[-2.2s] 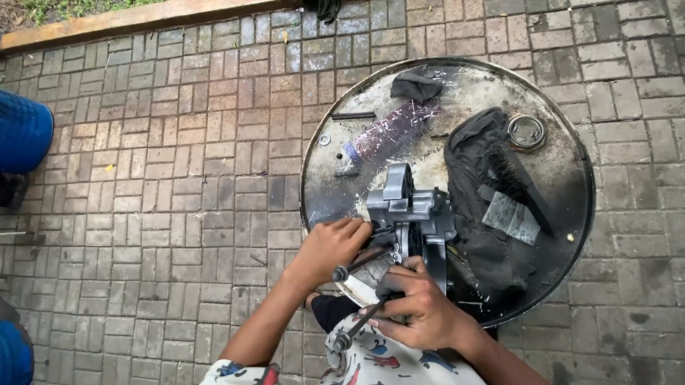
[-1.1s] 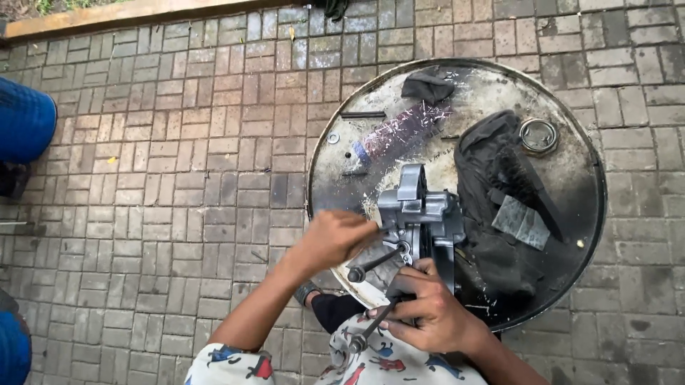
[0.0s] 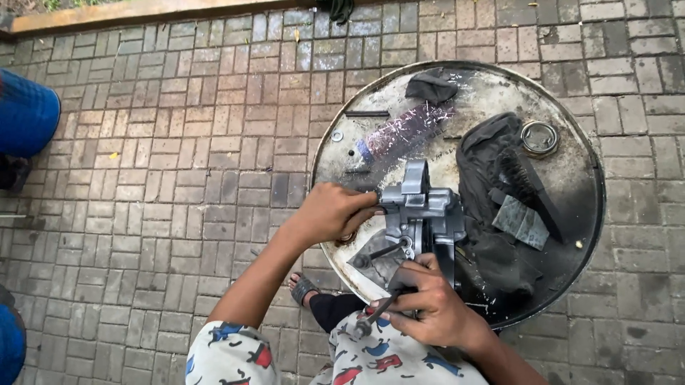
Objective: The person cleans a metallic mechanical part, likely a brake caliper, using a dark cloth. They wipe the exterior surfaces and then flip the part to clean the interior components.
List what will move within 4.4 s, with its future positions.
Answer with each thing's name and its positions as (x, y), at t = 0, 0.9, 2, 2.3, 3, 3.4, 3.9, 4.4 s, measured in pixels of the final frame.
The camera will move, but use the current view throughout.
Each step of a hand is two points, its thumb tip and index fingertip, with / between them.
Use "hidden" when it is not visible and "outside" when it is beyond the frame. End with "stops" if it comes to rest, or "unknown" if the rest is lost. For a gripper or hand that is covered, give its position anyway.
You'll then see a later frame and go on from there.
small dark folded cloth: (378, 200) (371, 200) (365, 202) (355, 178) (362, 200) (365, 207) (394, 210) (393, 205)
dark gray folded cloth: (401, 280) (402, 281) (404, 285) (405, 283) (392, 294) (396, 292) (411, 279) (410, 278)
left hand: (380, 213)/(382, 217) (378, 209)/(373, 213) (368, 213)/(373, 208) (357, 188)/(360, 194) (372, 199)/(375, 207) (375, 203)/(375, 225) (397, 211)/(387, 226) (397, 206)/(389, 225)
right hand: (382, 315)/(376, 313) (378, 317)/(375, 312) (384, 322)/(391, 320) (381, 320)/(395, 322) (373, 329)/(376, 329) (378, 330)/(381, 328) (390, 315)/(390, 315) (389, 313)/(394, 316)

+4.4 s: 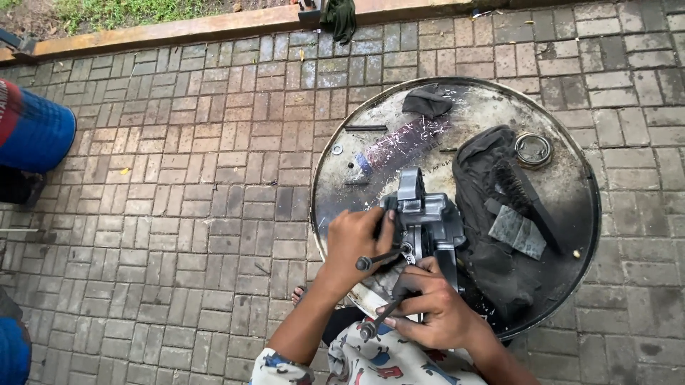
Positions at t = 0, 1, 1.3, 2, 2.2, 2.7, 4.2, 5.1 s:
small dark folded cloth: (387, 214) (387, 229) (380, 223) (393, 224) (393, 225) (416, 224) (416, 224) (409, 220)
left hand: (391, 215)/(385, 234) (394, 240)/(376, 254) (386, 233)/(379, 224) (396, 228)/(386, 234) (392, 232)/(388, 230) (411, 222)/(407, 233) (407, 223)/(413, 222) (406, 248)/(410, 214)
right hand: (384, 319)/(389, 323) (383, 320)/(389, 323) (383, 319)/(387, 323) (384, 319)/(382, 317) (382, 320)/(384, 320) (383, 320)/(386, 320) (382, 318)/(391, 320) (383, 311)/(384, 309)

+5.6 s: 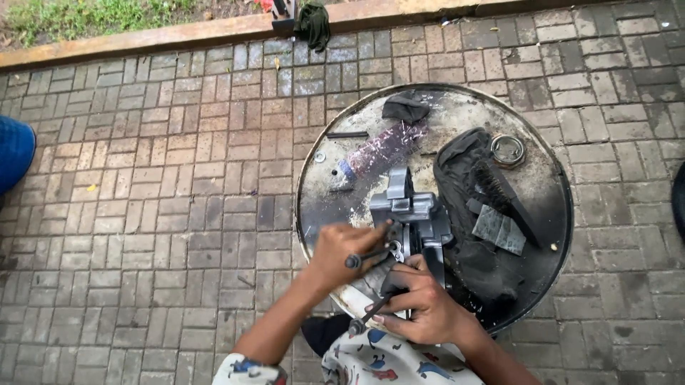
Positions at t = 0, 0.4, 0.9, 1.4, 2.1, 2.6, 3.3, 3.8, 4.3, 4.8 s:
small dark folded cloth: (392, 230) (387, 223) (383, 226) (380, 219) (385, 220) (389, 226) (385, 228) (382, 231) (382, 232) (377, 236)
left hand: (387, 238)/(391, 222) (382, 236)/(386, 217) (379, 242)/(386, 225) (381, 229)/(383, 220) (389, 228)/(387, 230) (394, 232)/(388, 235) (382, 245)/(382, 236) (383, 237)/(371, 248) (388, 239)/(379, 247) (379, 242)/(370, 252)

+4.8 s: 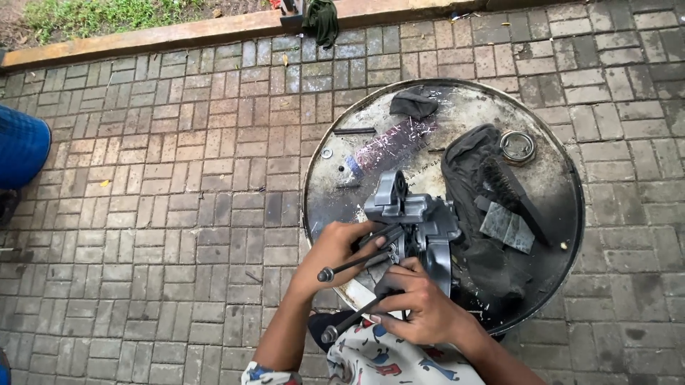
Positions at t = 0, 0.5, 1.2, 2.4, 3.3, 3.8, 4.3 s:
silver metal engine casing with long studs: (415, 240) (410, 251) (412, 253) (398, 248) (399, 251) (402, 259) (403, 253)
small dark folded cloth: (383, 233) (384, 238) (373, 269) (371, 255) (376, 255) (378, 256) (381, 252)
dark gray folded cloth: (389, 284) (427, 226) (456, 208) (443, 201) (432, 205) (430, 202) (421, 200)
left hand: (385, 239)/(375, 249) (374, 244)/(392, 227) (338, 273)/(371, 247) (351, 248)/(390, 267) (356, 245)/(392, 262) (358, 249)/(391, 266) (365, 245)/(396, 262)
right hand: (369, 319)/(375, 316) (401, 261)/(402, 230) (456, 221)/(459, 194) (429, 227)/(411, 207) (440, 226)/(409, 203) (426, 213)/(397, 203) (415, 209)/(406, 199)

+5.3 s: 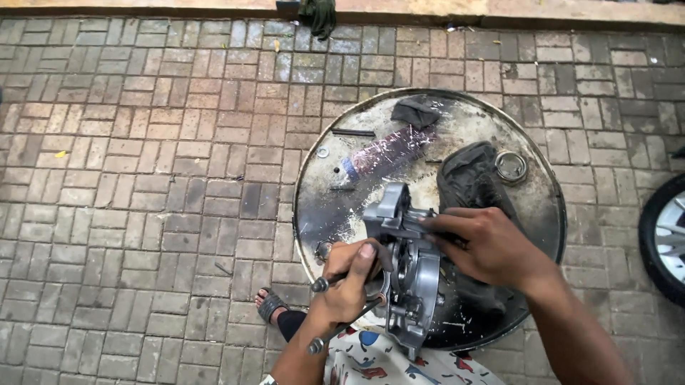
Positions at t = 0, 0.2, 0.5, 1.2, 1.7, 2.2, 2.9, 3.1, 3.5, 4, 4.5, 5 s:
small dark folded cloth: (378, 262) (388, 263) (388, 261) (387, 260) (394, 258) (392, 261) (387, 269) (386, 270) hidden hidden hidden hidden
dark gray folded cloth: (441, 229) (449, 228) (450, 231) (464, 233) (457, 236) (461, 243) (452, 219) (448, 222) (447, 230) (443, 222) (435, 218) (426, 218)
left hand: (368, 247)/(391, 274) (379, 252)/(400, 277) (380, 250)/(391, 276) (377, 246)/(396, 271) (386, 246)/(399, 272) (386, 242)/(405, 272) (389, 247)/(401, 273) (389, 248)/(398, 275) (393, 251)/(397, 274) (397, 253)/(393, 280) (403, 258)/(387, 279) (396, 256)/(381, 281)
right hand: (428, 241)/(416, 223) (435, 242)/(422, 226) (429, 243)/(422, 224) (454, 250)/(437, 227) (438, 248)/(430, 223) (464, 255)/(449, 240) (437, 232)/(426, 231) (433, 234)/(421, 233) (437, 245)/(424, 241) (437, 233)/(425, 235) (445, 241)/(422, 240) (444, 243)/(423, 235)

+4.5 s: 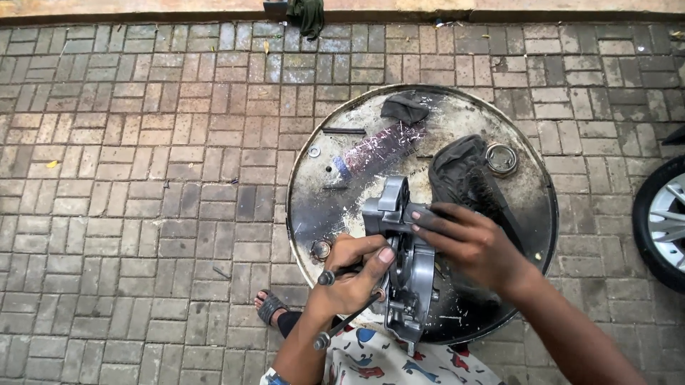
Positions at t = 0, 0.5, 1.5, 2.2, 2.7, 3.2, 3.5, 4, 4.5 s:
silver metal engine casing with long studs: (401, 259) (399, 252) (410, 255) (411, 255) (414, 257) (415, 268) (419, 268) (420, 266) (414, 261)
dark gray folded cloth: (424, 214) (415, 214) (422, 213) (424, 210) (420, 200) (426, 213) (458, 211) (431, 214) (457, 202)
left hand: (391, 253)/(377, 275) (385, 251)/(371, 277) (387, 251)/(374, 275) (394, 252)/(380, 276) (407, 262)/(386, 286) (399, 265)/(378, 222) (392, 247)/(385, 202) (391, 246)/(391, 196) (385, 242)/(383, 197)
right hand: (435, 236)/(411, 236) (434, 238)/(413, 231) (422, 229)/(408, 209) (411, 222)/(404, 214) (403, 214)/(416, 215) (409, 226)/(398, 219) (454, 226)/(445, 203) (430, 234)/(415, 222) (459, 218)/(442, 190)

